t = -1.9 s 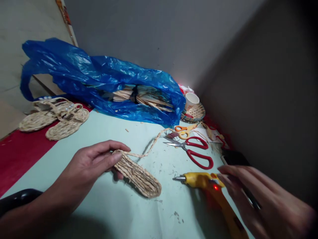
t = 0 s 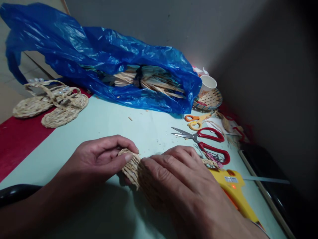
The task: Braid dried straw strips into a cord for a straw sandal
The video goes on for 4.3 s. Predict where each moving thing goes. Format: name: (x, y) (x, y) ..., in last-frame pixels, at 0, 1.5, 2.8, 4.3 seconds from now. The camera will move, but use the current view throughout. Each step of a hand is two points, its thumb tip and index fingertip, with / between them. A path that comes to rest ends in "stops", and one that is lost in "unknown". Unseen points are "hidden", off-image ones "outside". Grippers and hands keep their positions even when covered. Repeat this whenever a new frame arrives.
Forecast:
woven straw sole with braided cord: (137, 174) (148, 169) (161, 182) (157, 180)
left hand: (138, 151)/(139, 155) (152, 179)/(152, 155) (140, 177)/(148, 164) (138, 171)/(155, 162)
right hand: (156, 186)/(145, 180) (157, 178)/(152, 170) (192, 155)/(181, 161) (188, 173)/(173, 181)

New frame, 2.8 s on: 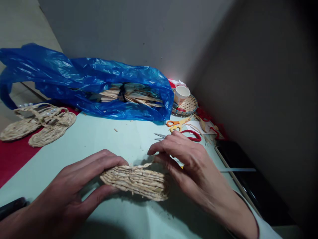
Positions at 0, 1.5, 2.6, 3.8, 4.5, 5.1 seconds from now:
woven straw sole with braided cord: (135, 181) (135, 181) (127, 173) (125, 174) stops
left hand: (120, 181)/(126, 168) (120, 176)/(135, 166) (124, 177)/(135, 163) (133, 184)/(132, 160) (124, 181)/(133, 167) (127, 181)/(133, 166)
right hand: (159, 154)/(150, 160) (157, 170)/(149, 180) (142, 179)/(138, 178) (142, 180)/(139, 177) (144, 177)/(139, 177) (147, 181)/(141, 179)

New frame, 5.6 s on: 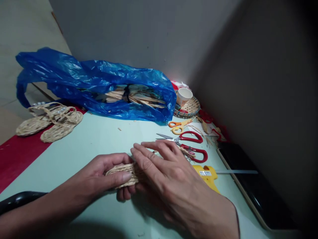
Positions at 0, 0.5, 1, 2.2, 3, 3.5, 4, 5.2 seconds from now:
woven straw sole with braided cord: (129, 173) (136, 161) (138, 175) (136, 184) (132, 178) (128, 180) (141, 185) (138, 199)
left hand: (139, 173)/(138, 182) (135, 167)/(136, 168) (136, 177)/(144, 183) (132, 175)/(128, 195) (129, 169)/(126, 186) (129, 160)/(138, 167) (153, 163)/(144, 178) (148, 152)/(134, 169)
right hand: (139, 184)/(132, 157) (151, 149)/(153, 157) (147, 162)/(150, 176) (165, 160)/(142, 161) (160, 164)/(149, 173) (150, 156)/(147, 166) (157, 156)/(154, 167) (158, 159)/(157, 168)

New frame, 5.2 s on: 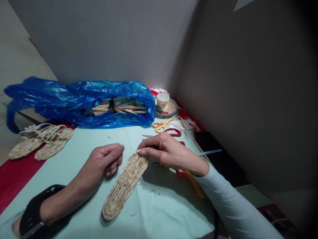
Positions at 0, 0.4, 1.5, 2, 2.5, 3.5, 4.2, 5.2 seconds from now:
woven straw sole with braided cord: (125, 184) (120, 180) (113, 159) (108, 159) (98, 164) hidden (124, 134) (95, 131)
pink binder clip: hidden hidden (120, 135) (120, 135) (120, 135) (143, 139) (142, 139) (131, 144)
left hand: (130, 148)/(121, 164) (132, 156)/(129, 159) (117, 141)/(114, 144) (114, 138)/(113, 141) (111, 137)/(112, 144) unknown
right hand: (138, 152)/(139, 160) (131, 151)/(126, 148) unknown

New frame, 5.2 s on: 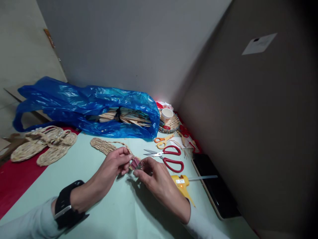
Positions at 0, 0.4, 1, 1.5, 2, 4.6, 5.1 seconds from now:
woven straw sole with braided cord: (103, 146) (96, 144) (115, 146) (114, 148) (112, 148) hidden hidden
pink binder clip: (136, 163) (138, 167) (146, 143) (133, 143) stops
left hand: (137, 155)/(132, 158) (131, 150)/(127, 154) (139, 161)/(139, 163) (135, 167)/(132, 170) (136, 166)/(130, 173) unknown
right hand: (134, 170)/(138, 171) (144, 171)/(142, 171) (146, 144)/(147, 146) (149, 149)/(146, 152) (142, 160)/(142, 170) unknown

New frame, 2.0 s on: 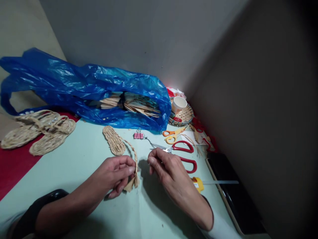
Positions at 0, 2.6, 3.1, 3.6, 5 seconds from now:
woven straw sole with braided cord: (114, 141) hidden hidden (121, 141) (118, 142)
yellow hot glue gun: (197, 185) (197, 185) (197, 185) (197, 185) (187, 134)

